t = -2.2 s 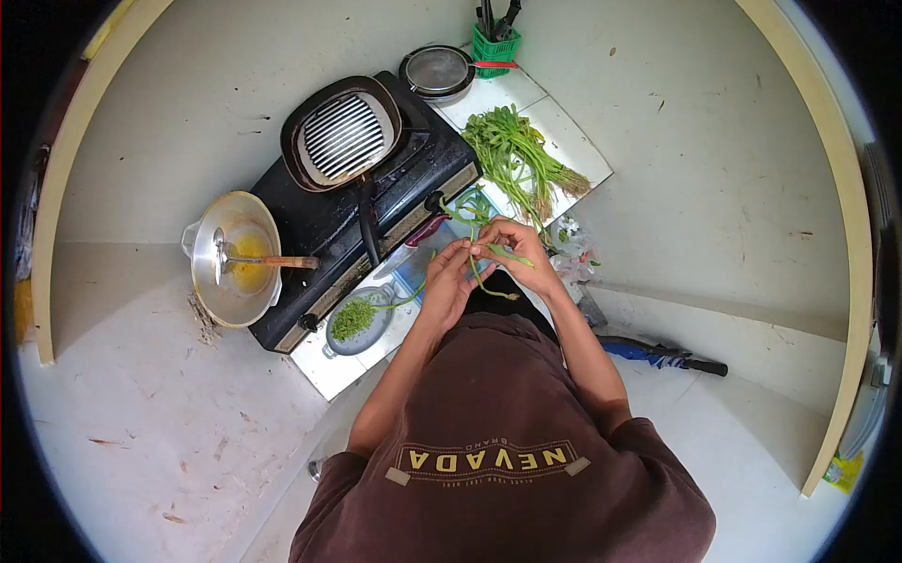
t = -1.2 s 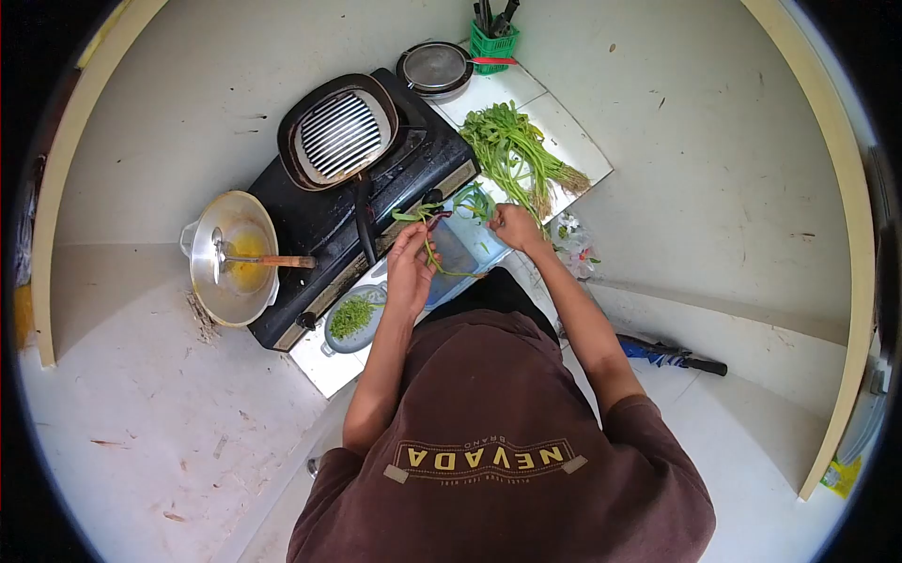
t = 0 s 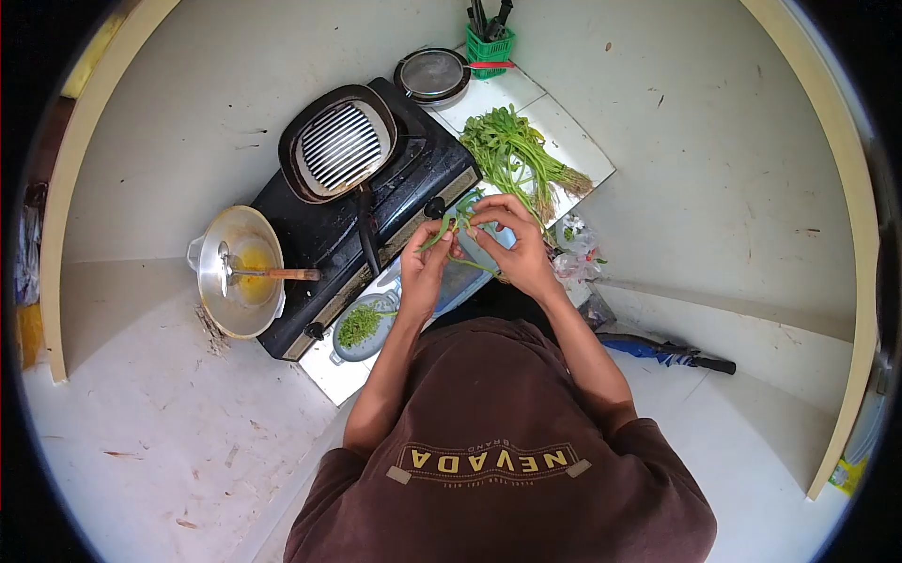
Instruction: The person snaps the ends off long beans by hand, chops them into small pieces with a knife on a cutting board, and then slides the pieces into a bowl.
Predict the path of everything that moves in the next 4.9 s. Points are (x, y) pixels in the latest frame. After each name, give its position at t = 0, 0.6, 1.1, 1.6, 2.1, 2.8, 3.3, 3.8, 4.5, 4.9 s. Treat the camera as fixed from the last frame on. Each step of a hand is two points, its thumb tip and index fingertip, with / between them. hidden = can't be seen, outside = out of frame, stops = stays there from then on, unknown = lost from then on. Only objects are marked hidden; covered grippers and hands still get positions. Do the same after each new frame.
long green vegetable stalk with root end: (454, 253) (457, 262) (438, 269) (432, 275) (438, 246) (446, 259) (430, 275) (434, 268) (443, 257) (443, 270)
left hand: (447, 232)/(454, 226) (452, 235)/(456, 229) (422, 237)/(425, 230) (424, 245)/(425, 239) (441, 239)/(439, 231) (437, 237)/(439, 233) (426, 241)/(430, 236) (437, 241)/(442, 240) (457, 240)/(456, 239) (442, 237)/(445, 239)
right hand: (475, 234)/(474, 222) (470, 249)/(471, 246) (489, 244)/(486, 241) (491, 204)/(491, 200) (453, 233)/(457, 227) (459, 248)/(459, 242) (500, 203)/(496, 201) (471, 226)/(467, 214) (468, 243)/(468, 238) (494, 235)/(493, 233)

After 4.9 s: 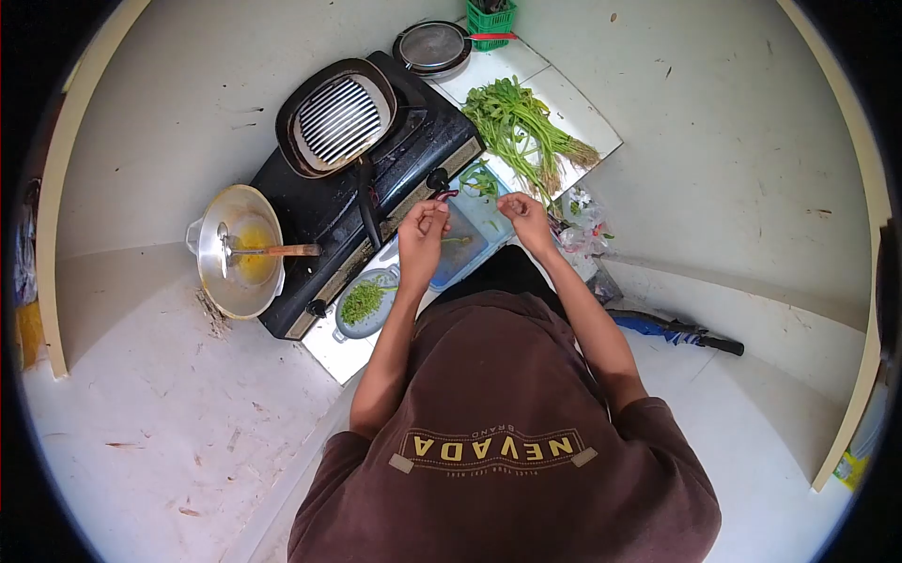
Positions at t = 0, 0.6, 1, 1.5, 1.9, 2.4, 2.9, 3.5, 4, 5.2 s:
long green vegetable stalk with root end: (445, 241) (439, 248) (451, 235) (451, 246) (449, 284) (439, 288) (417, 280) (403, 290) (408, 285) (409, 284)
long bare green vegetable stalk: (390, 287) (390, 287) (390, 287) (390, 287) (390, 287) (390, 287) (390, 287) (371, 306) (375, 300) (377, 297)
left hand: (445, 207)/(447, 208) (437, 213)/(442, 214) (405, 200)/(410, 198) (380, 225)/(386, 225) (382, 307)/(386, 303) (397, 316)/(398, 316) (379, 300)/(376, 300) (361, 304)/(357, 300) (373, 300)/(371, 295) (376, 305)/(372, 300)
right hand: (498, 206)/(498, 204) (492, 215)/(487, 210) (503, 243)/(488, 227) (497, 245)/(487, 236) (500, 251)/(495, 247) (481, 235)/(477, 231) (454, 224)/(449, 221) (448, 245)/(425, 238) (456, 241)/(434, 234) (450, 242)/(437, 237)

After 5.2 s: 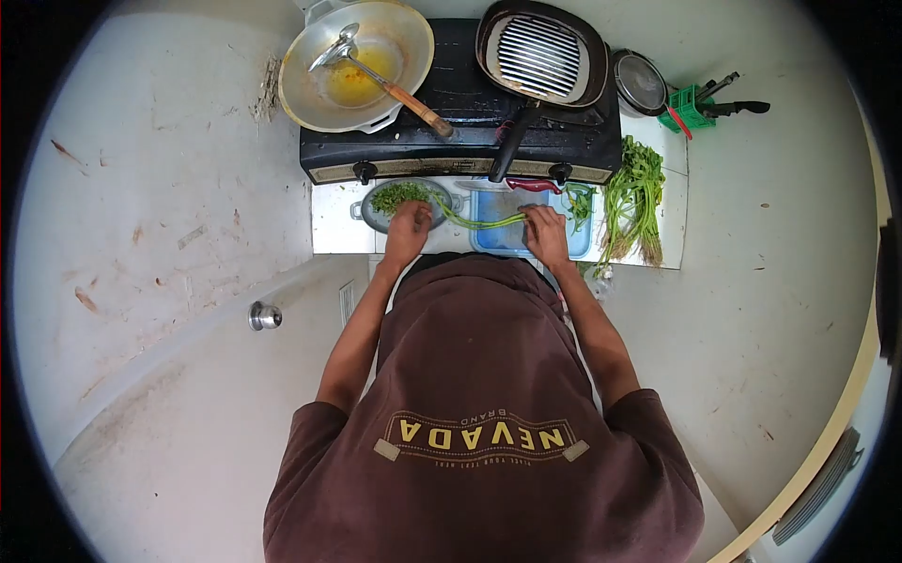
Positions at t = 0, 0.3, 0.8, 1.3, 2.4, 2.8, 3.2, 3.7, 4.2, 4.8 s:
knife with dark red handle: (509, 184) (509, 184) (509, 184) (508, 182) (521, 226) (520, 238) (519, 232) (521, 233) (521, 236) (517, 230)
left hand: (427, 217)/(428, 210) (479, 224)/(481, 212) (509, 227)/(517, 214) stops
right hand: (528, 224)/(523, 211) (531, 228)/(528, 213) (540, 231)/(530, 218) (541, 206)/(538, 185) (541, 250)/(549, 243) (533, 255)/(541, 254) (530, 251)/(539, 252) (531, 254)/(540, 250) (533, 256)/(541, 254) (529, 250)/(538, 249)

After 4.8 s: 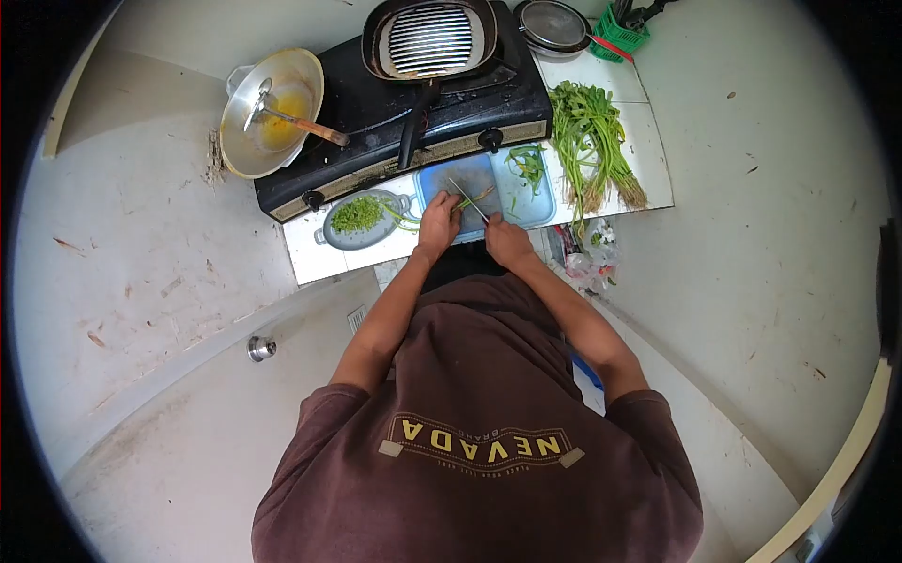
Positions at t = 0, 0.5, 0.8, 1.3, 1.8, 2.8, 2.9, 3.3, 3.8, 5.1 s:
knife with dark red handle: (479, 213) (479, 213) (494, 227) (494, 226) (495, 226) (490, 222) (491, 222) (518, 224) (516, 233) (516, 303)
small brownish root end: hidden hidden hidden hidden hidden (480, 195) (480, 195) (480, 195) (487, 189) (535, 265)
left hand: (457, 211)/(462, 201) (458, 211)/(462, 201) (458, 211)/(462, 201) (459, 210)/(461, 199) (458, 210)/(462, 200) (448, 207)/(450, 198) (448, 206)/(449, 198) (453, 206)/(449, 198) (479, 203)/(478, 193) (524, 268)/(526, 264)
right hand: (485, 228)/(497, 225) (486, 227)/(496, 226) (504, 241)/(511, 240) (503, 239)/(511, 239) (499, 238)/(511, 238) (496, 239)/(508, 235) (497, 238)/(509, 234) (520, 239)/(529, 243) (514, 239)/(517, 251) (514, 306)/(507, 318)

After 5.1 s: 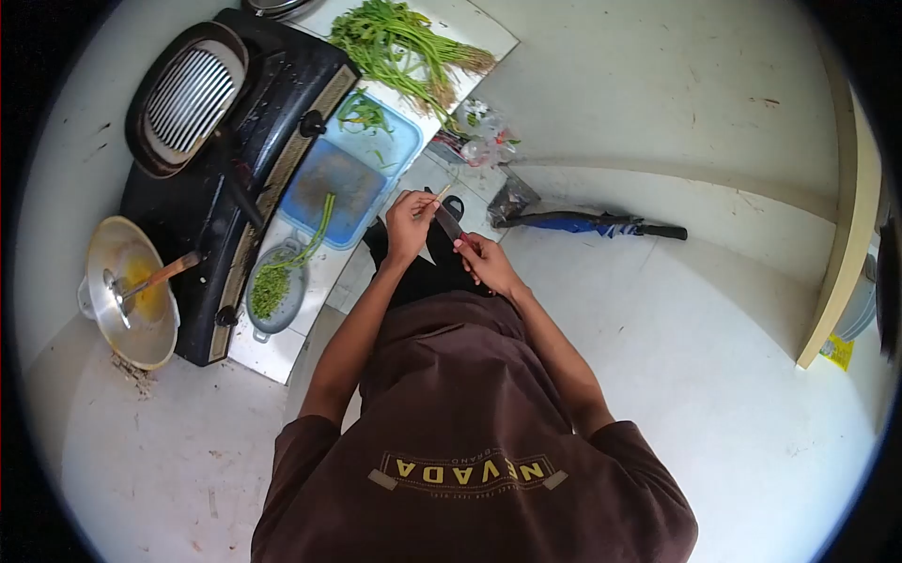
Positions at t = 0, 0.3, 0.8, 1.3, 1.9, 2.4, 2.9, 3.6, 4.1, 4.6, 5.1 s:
knife with dark red handle: (457, 236) (464, 238) (473, 218) (498, 169) (508, 140) (494, 177) (488, 215) (473, 216) (451, 200) (380, 200) (383, 171)
long green vegetable stalk with root end: (311, 251) (311, 251) (311, 251) (311, 251) (311, 251) (311, 251) (311, 251) (311, 251) (311, 251) (320, 232) (327, 218)
long bare green vegetable stalk: (307, 248) (307, 248) (307, 248) (307, 248) (307, 248) (307, 248) (307, 248) (307, 248) (307, 248) (317, 230) (323, 215)
small brownish root end: (443, 191) (453, 198) (455, 188) (486, 141) (494, 105) hidden hidden hidden hidden hidden hidden
left hand: (437, 203)/(434, 198) (447, 206)/(445, 203) (452, 195)/(448, 193) (484, 150)/(481, 147) (493, 110)/(490, 108) (472, 155)/(472, 147) (461, 199)/(461, 196) (440, 218)/(442, 215) (398, 218)/(402, 210) (321, 236)/(308, 221) (327, 223)/(324, 211)
right hand: (457, 242)/(460, 255) (462, 244)/(464, 255) (472, 225)/(476, 227) (498, 173)/(498, 180) (507, 142)/(502, 149) (493, 179)/(494, 186) (492, 223)/(493, 224) (475, 225)/(478, 224) (455, 212)/(455, 209) (394, 213)/(394, 203) (399, 178)/(396, 169)

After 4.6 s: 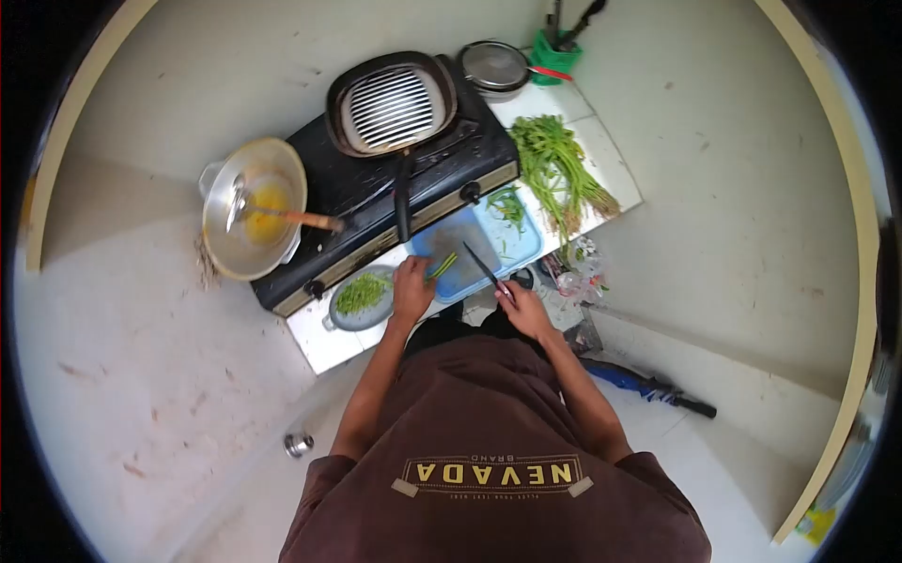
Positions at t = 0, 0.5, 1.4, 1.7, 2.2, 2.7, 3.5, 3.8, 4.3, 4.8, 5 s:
knife with dark red handle: (493, 279) (506, 259) (494, 260) (491, 263) (473, 274) (473, 278) (468, 277) (465, 276) (460, 271) (461, 271) (467, 266)
long green vegetable stalk with root end: (430, 277) (441, 270) (439, 271) (442, 269) (440, 270) (446, 268) (445, 266) (445, 263) (445, 264) (446, 267) (418, 288)
long bare green vegetable stalk: (428, 274) (439, 266) (438, 268) (441, 266) (438, 266) (444, 264) (444, 262) (442, 260) (442, 259) (444, 264) (418, 286)
left hand: (433, 280)/(431, 263) (443, 272)/(447, 263) (439, 274)/(442, 268) (438, 275)/(442, 269) (438, 274)/(441, 267) (443, 272)/(445, 265) (442, 271)/(444, 266) (441, 273)/(443, 268) (440, 272)/(443, 266) (445, 278)/(446, 272) (453, 282)/(453, 274)
right hand: (500, 294)/(501, 286) (516, 270)/(515, 262) (502, 273)/(510, 262) (499, 274)/(511, 268) (479, 286)/(492, 279) (480, 289)/(491, 282) (477, 289)/(487, 285) (475, 285)/(485, 282) (471, 283)/(476, 274) (467, 281)/(476, 274) (475, 282)/(484, 273)

